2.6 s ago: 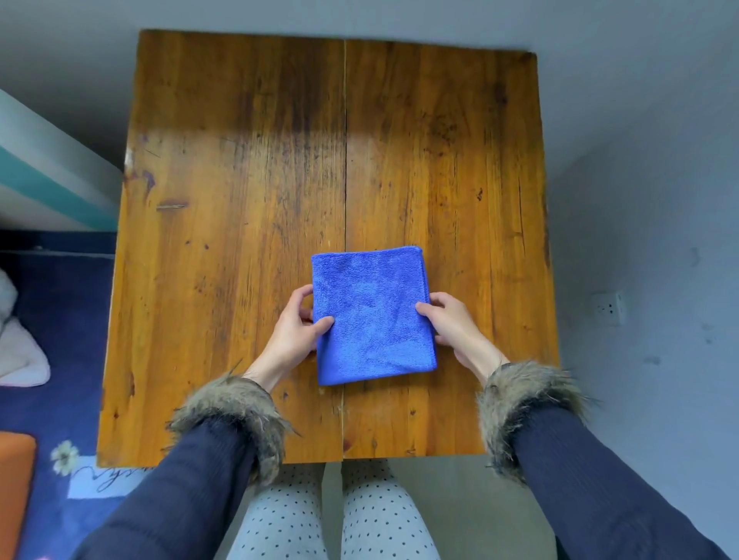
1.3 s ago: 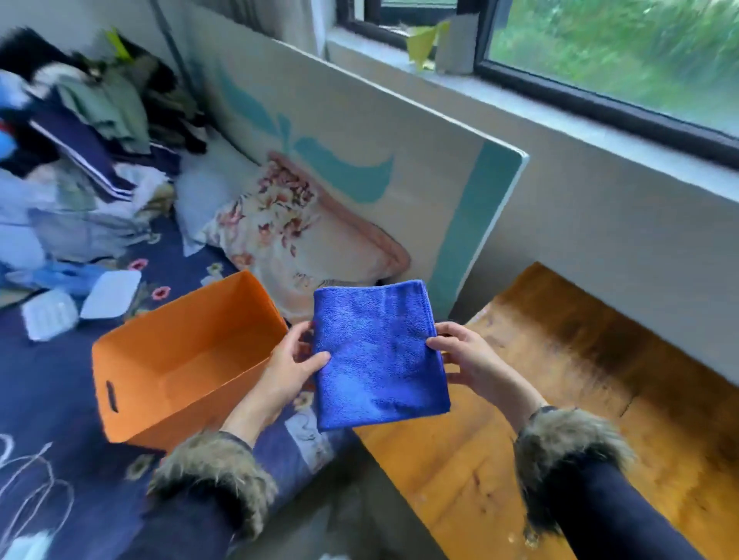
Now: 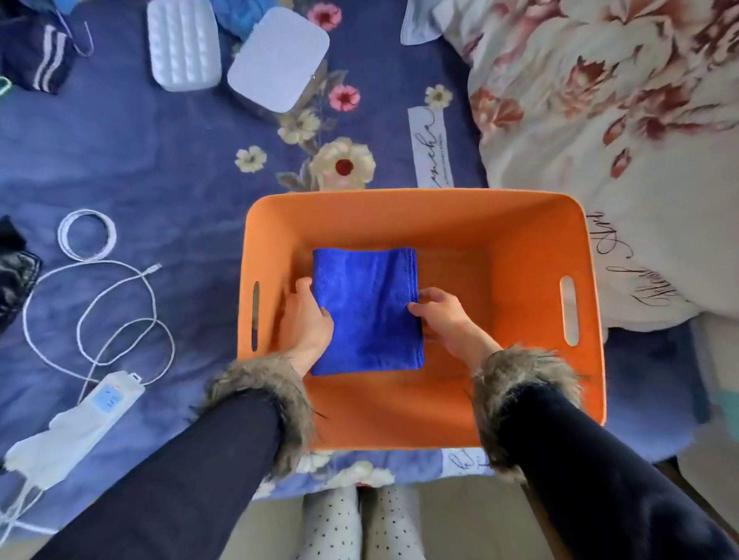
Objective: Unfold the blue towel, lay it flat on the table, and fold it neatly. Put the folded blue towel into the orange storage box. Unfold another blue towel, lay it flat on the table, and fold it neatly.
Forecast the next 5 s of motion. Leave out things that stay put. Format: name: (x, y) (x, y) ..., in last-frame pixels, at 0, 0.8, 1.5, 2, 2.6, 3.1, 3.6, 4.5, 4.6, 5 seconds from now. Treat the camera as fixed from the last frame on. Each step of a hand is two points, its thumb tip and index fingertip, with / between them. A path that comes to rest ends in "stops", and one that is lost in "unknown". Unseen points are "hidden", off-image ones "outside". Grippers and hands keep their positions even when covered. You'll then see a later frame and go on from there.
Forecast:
blue towel: (367, 309) (356, 294) (367, 304) (367, 304) hidden hidden hidden hidden hidden hidden
left hand: (319, 307)/(309, 277) (330, 335)/(349, 283) (367, 299)/(355, 249) outside unknown
right hand: (408, 307)/(406, 298) (377, 345)/(369, 284) (415, 321)/(427, 269) outside unknown

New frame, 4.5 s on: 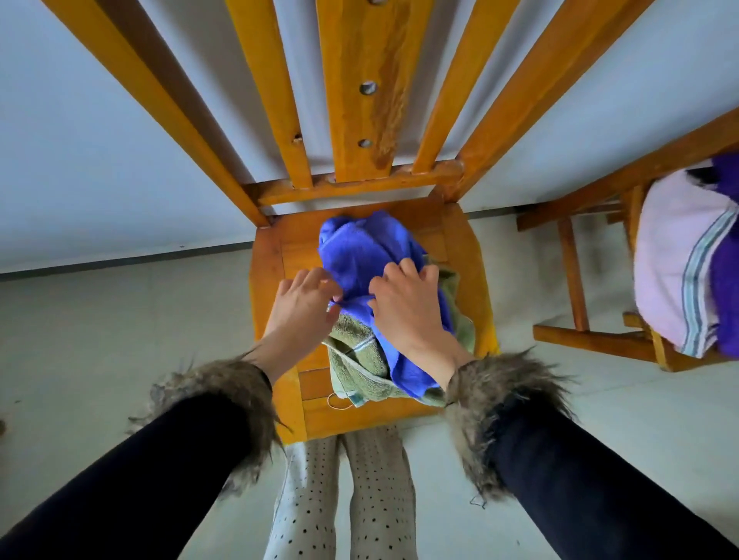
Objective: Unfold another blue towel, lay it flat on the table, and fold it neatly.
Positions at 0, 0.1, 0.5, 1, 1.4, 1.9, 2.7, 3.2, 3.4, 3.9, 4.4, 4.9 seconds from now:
blue towel: (367, 263) (367, 267) (464, 311) hidden hidden hidden hidden hidden hidden hidden hidden outside
left hand: (339, 300)/(341, 289) (339, 298)/(341, 292) (424, 239)/(441, 242) unknown
right hand: (371, 294)/(377, 291) (381, 290)/(382, 293) (529, 256)/(523, 250) unknown

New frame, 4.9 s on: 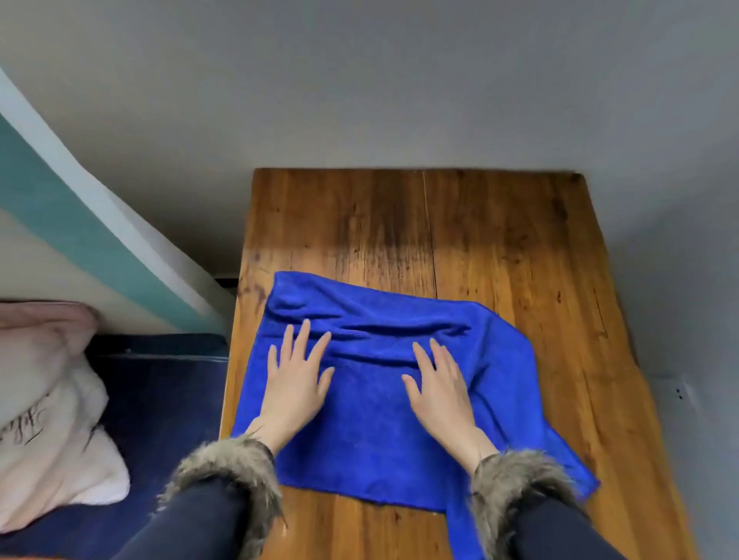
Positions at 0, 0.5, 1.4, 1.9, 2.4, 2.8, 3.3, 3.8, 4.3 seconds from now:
blue towel: (381, 398) (367, 370) (400, 366) (441, 386) (457, 364) (451, 367) (457, 361) (468, 357) (477, 356)
left hand: (329, 365)/(322, 329) (332, 319)/(321, 277) (410, 401)/(408, 371) (459, 367)/(451, 336) (456, 364)/(440, 336) (452, 365)/(437, 337) (486, 374)/(474, 342) (531, 384)/(514, 350) (533, 381)/(513, 346)
right hand: (407, 371)/(419, 338) (374, 341)/(396, 293) (512, 403)/(527, 375) (553, 359)/(556, 327) (571, 296)/(575, 268) (556, 351)/(565, 326) (570, 349)/(574, 319) (632, 367)/(640, 349) (648, 401)/(623, 414)

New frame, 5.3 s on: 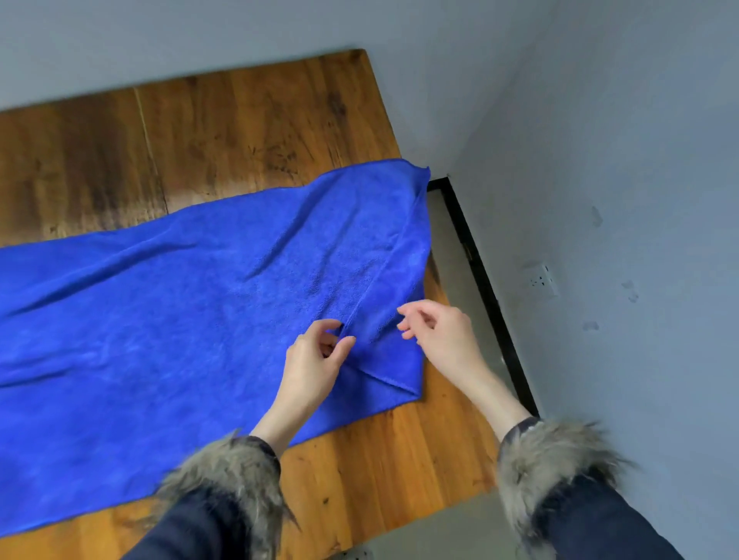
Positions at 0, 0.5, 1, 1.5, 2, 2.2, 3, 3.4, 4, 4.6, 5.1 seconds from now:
blue towel: (219, 335) (227, 330) (220, 330) (37, 373) outside outside outside outside (37, 405) (154, 420) (181, 407)
left hand: (346, 334)/(343, 327) (345, 341)/(341, 341) (342, 340)/(337, 341) (129, 372)/(119, 392) outside outside outside outside outside outside outside
right hand: (407, 310)/(395, 315) (418, 162)/(420, 181) (420, 165)/(426, 168) (181, 180)/(179, 184) outside outside outside outside (34, 277)/(23, 252) (243, 291)/(243, 282) (226, 257)/(231, 246)

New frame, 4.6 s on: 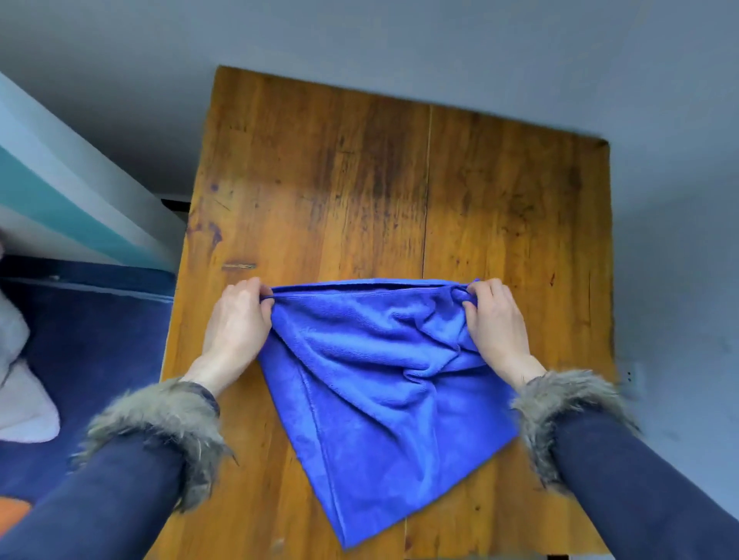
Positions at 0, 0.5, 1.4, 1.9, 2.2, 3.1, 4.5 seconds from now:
blue towel: (381, 387) (398, 383) (396, 385) (404, 391) (434, 388) (668, 407) (532, 445)
left hand: (265, 297)/(265, 295) (260, 302)/(254, 301) (261, 301)/(258, 304) (264, 296)/(261, 300) (257, 275)/(256, 280) unknown
right hand: (472, 307)/(472, 299) (466, 274)/(466, 264) (456, 279)/(462, 277) (496, 277)/(494, 281) (581, 243)/(591, 256) unknown

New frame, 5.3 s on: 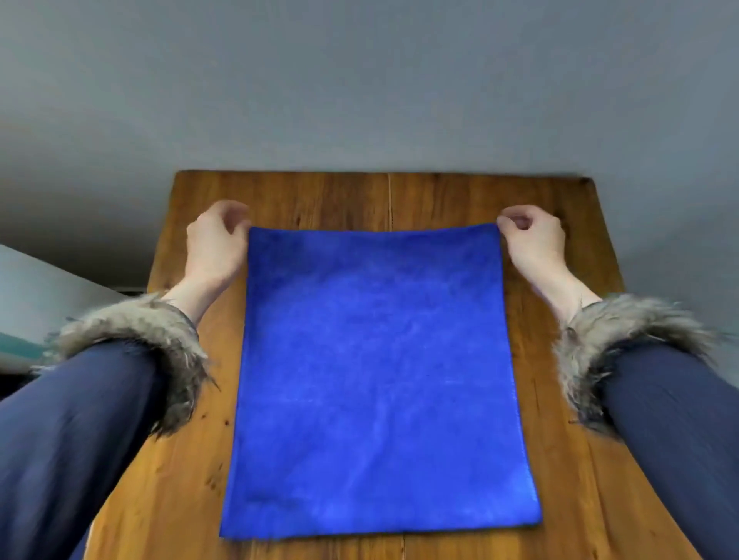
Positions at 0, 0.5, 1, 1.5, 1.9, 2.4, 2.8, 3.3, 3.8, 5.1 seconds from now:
blue towel: (379, 375) (376, 373) (375, 367) (377, 368) (377, 370) (377, 374) (376, 377) (392, 523) (401, 457) (390, 409)
left hand: (244, 220)/(245, 209) (310, 279)/(304, 243) (304, 427)/(300, 378) (276, 515)/(271, 459) (239, 558)/(242, 540) (220, 543)/(226, 523) (213, 540)/(218, 529) outside (221, 376)/(238, 369) (255, 334)/(242, 315)
right hand: (498, 219)/(499, 215) (433, 273)/(445, 240) (440, 423)/(448, 376) (484, 487)/(489, 438) (528, 532)/(517, 507) (531, 517)/(523, 505) (550, 522)/(533, 514) outside (584, 425)/(569, 421) (533, 335)/(536, 320)

